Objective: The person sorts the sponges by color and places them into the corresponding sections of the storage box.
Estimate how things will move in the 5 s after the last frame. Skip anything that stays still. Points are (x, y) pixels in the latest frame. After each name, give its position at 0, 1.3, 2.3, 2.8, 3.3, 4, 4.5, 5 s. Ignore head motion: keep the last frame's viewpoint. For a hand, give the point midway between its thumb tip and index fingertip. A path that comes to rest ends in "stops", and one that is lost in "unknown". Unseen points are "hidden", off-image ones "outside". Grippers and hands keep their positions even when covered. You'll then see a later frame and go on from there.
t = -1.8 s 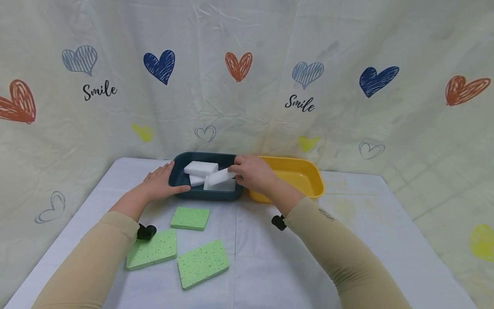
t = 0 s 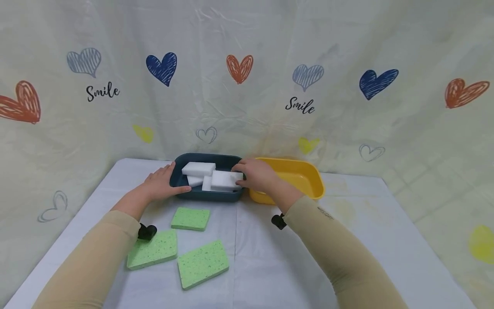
left hand: (187, 175) (188, 175) (187, 175) (187, 175) (185, 172) (193, 204) (220, 257) (220, 267)
right hand: (241, 181) (262, 174) (327, 185) (322, 186) stops

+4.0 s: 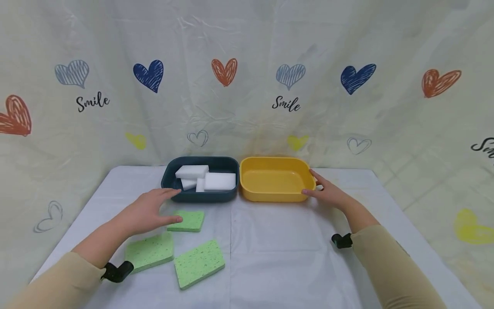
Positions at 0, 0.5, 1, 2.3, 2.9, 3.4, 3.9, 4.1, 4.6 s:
green speckled sponge: (199, 264) (199, 264) (201, 263) (213, 246) (221, 232) (246, 198) (263, 179) (268, 178) (273, 182)
left hand: (187, 205) (216, 255) (216, 265) (213, 253) (217, 236) (242, 203) (260, 183) (267, 180) (272, 182)

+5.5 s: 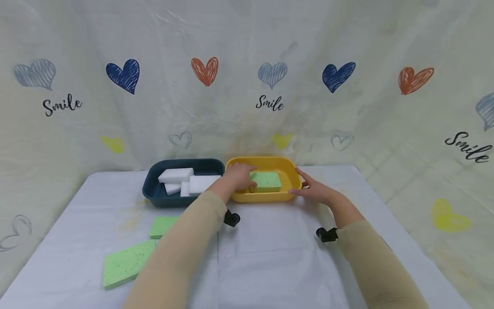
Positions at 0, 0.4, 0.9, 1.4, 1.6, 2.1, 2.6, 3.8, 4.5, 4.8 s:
green speckled sponge: (163, 227) (163, 227) (163, 227) (163, 227) (163, 227) (163, 227) (162, 226) (174, 221) (217, 199) (237, 186)
left hand: (264, 176) (260, 172) (238, 179) (199, 211) (182, 219) (167, 229) (166, 228) (173, 220) (214, 200) (234, 188)

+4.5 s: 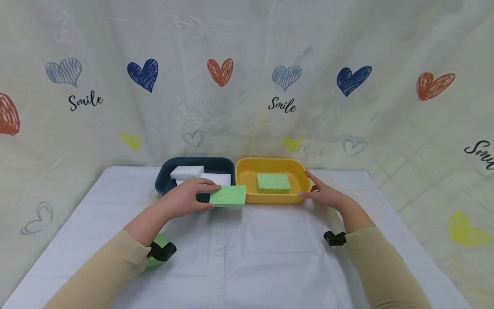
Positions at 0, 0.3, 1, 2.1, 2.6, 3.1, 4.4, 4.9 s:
green speckled sponge: (228, 196) (248, 185) (279, 180) (290, 180) stops
green speckled sponge: (155, 251) (155, 251) (155, 251) (155, 251) (155, 251) (155, 251) (155, 251) (143, 253)
left hand: (224, 198) (244, 187) (278, 180) (289, 180) (289, 178) (276, 177) (184, 233) (167, 251)

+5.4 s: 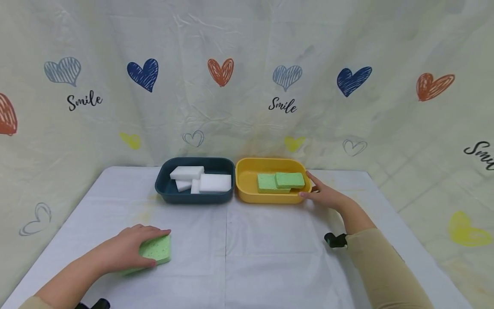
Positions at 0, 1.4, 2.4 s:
green speckled sponge: (147, 254) (246, 179) (263, 181)
left hand: (170, 249) (262, 178) (274, 181)

